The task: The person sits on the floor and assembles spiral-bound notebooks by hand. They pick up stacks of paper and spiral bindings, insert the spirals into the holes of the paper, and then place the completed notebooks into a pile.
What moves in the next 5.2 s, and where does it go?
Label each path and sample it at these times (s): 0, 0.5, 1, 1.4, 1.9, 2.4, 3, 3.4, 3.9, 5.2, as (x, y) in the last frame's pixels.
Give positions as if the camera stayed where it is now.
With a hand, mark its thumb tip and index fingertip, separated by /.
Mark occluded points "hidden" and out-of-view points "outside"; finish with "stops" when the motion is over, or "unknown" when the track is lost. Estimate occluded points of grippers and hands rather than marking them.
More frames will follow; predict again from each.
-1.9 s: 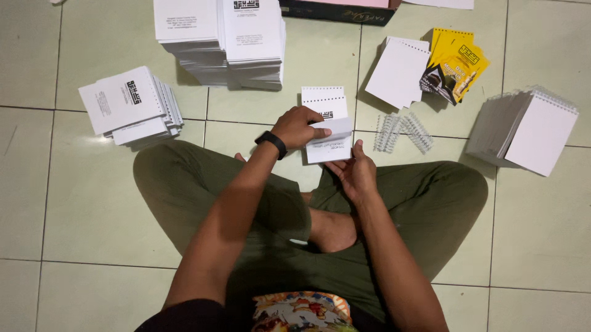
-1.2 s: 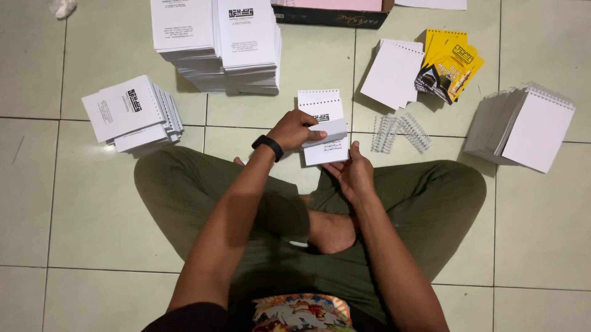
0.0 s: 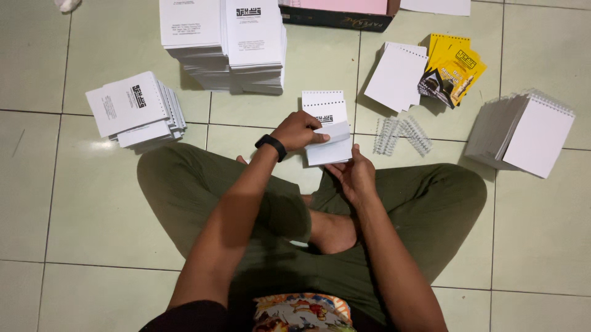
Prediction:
white punched notebook page block: (328, 134) (327, 133) (323, 118) (287, 74) (306, 131) (346, 139) (342, 118) (344, 115) (267, 110) (120, 101)
white punched notebook page block: hidden hidden (336, 147) (331, 125) (326, 122) stops
left hand: (327, 138)/(323, 137) (327, 138)/(324, 135) (328, 136)/(335, 120) (267, 122)/(268, 102) (277, 171)/(275, 160) (323, 158)/(301, 116) (321, 113)/(323, 103) (323, 111)/(320, 100) (233, 133)/(228, 129) (104, 115)/(90, 117)
right hand: (356, 142)/(342, 146) (348, 143)/(341, 149) (341, 145)/(346, 145) (344, 140)/(347, 141) (358, 135)/(369, 139) (353, 144)/(356, 129) (346, 125)/(347, 115) (349, 124)/(355, 111) (256, 130)/(262, 117) (187, 121)/(196, 110)

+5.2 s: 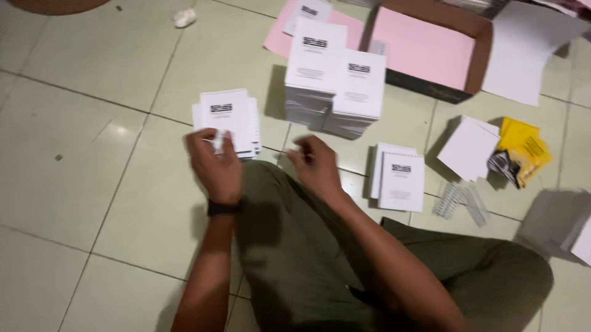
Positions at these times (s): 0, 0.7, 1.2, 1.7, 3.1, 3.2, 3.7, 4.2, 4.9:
white punched notebook page block: (224, 118) (229, 104) stops
white punched notebook page block: (402, 182) (402, 182) (423, 187) (413, 169) (229, 114) (223, 113) (228, 118) stops
white punched notebook page block: (379, 168) (379, 168) (379, 168) (379, 168) (379, 168) (379, 168) (379, 168) (379, 168) (394, 169)
left hand: (225, 133)/(215, 132) (374, 202)/(381, 180) (429, 191)/(384, 159) (402, 169)/(400, 159) (197, 108)/(188, 103) (194, 107)/(184, 103) (198, 112)/(193, 109) (300, 153)/(303, 145) (395, 190)/(407, 173)
right hand: (289, 152)/(297, 142) (418, 197)/(426, 193) (437, 203)/(438, 189) (417, 180)/(421, 171) (247, 116)/(255, 110) (242, 117)/(252, 107) (241, 121)/(258, 112) (364, 179)/(363, 170) (424, 191)/(421, 189)

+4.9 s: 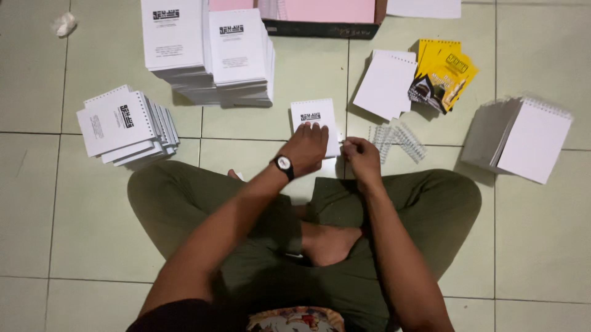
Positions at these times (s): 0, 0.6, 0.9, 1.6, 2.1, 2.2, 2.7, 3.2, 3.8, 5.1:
left hand: (318, 148)/(325, 128) (318, 144)/(319, 130) (320, 141)/(318, 130) (322, 139)/(318, 127) stops
right hand: (346, 142)/(346, 140) (349, 142)/(345, 141) (346, 143)/(343, 141) (345, 144)/(344, 142) (344, 144)/(342, 142) (344, 143)/(342, 142) (344, 144)/(340, 141) (344, 144)/(339, 141) (341, 147)/(339, 141) (345, 158)/(340, 142)

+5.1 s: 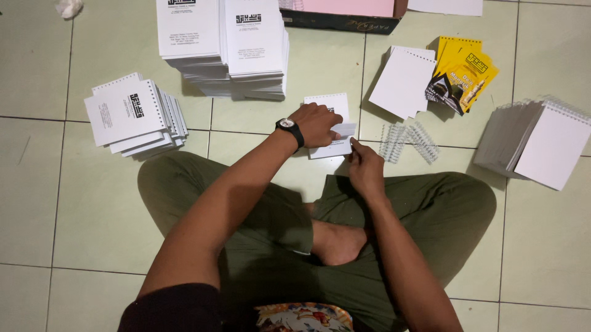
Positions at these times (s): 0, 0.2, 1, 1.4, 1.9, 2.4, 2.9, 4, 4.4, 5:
white punched notebook page block: (328, 124) (329, 124) (330, 121) (328, 121) (345, 114) (329, 116) (332, 122) (327, 140) stops
left hand: (339, 136)/(337, 126) (339, 136)/(338, 126) (339, 155)/(336, 128) (346, 191)/(340, 191) (330, 166)/(331, 150) (318, 123)/(309, 104) (322, 127)/(305, 111) (338, 170)/(325, 130) (329, 163)/(335, 142) (328, 162)/(339, 140)
right hand: (357, 156)/(352, 140) (358, 156)/(352, 139) (365, 107)/(357, 122) (343, 127)/(352, 125) (362, 121)/(372, 113) (343, 131)/(355, 105) (345, 131)/(344, 130) (341, 147)/(344, 141) (335, 148)/(344, 143) (360, 132)/(344, 145)

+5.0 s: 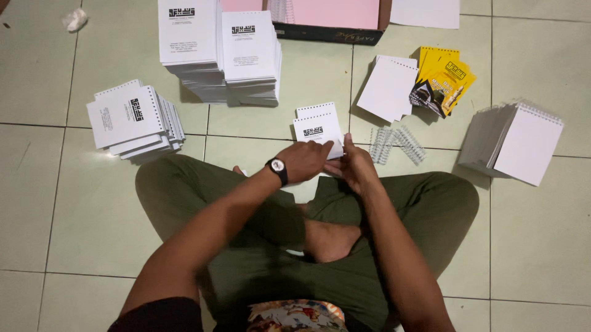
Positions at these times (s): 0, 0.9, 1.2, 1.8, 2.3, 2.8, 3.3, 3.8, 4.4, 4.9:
left hand: (319, 163)/(329, 141) (322, 147)/(317, 140) (323, 144)/(320, 136) stops

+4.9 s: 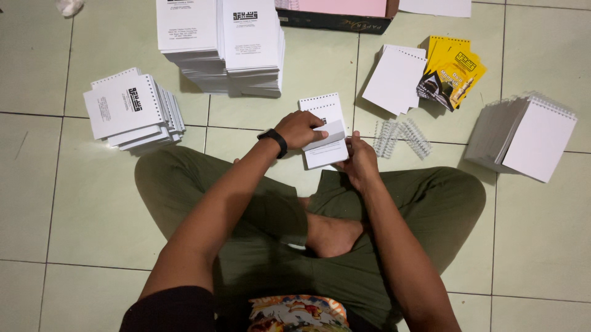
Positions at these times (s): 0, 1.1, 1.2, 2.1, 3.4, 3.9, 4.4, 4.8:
white punched notebook page block: (324, 136) (325, 135) (325, 135) (322, 132) (321, 123) (325, 116) (318, 118) (189, 118)
left hand: (327, 136)/(327, 131) (326, 133)/(327, 130) (326, 133)/(327, 130) (327, 159)/(328, 139) (309, 121)/(304, 108) (311, 119)/(299, 106) (300, 126)/(295, 117) (182, 144)/(162, 135)
right hand: (358, 131)/(344, 140) (342, 156)/(346, 142) (340, 153)/(346, 144) (345, 129)/(356, 132) (341, 132)/(357, 112) (337, 124)/(339, 114) (328, 133)/(332, 120) (213, 141)/(219, 120)

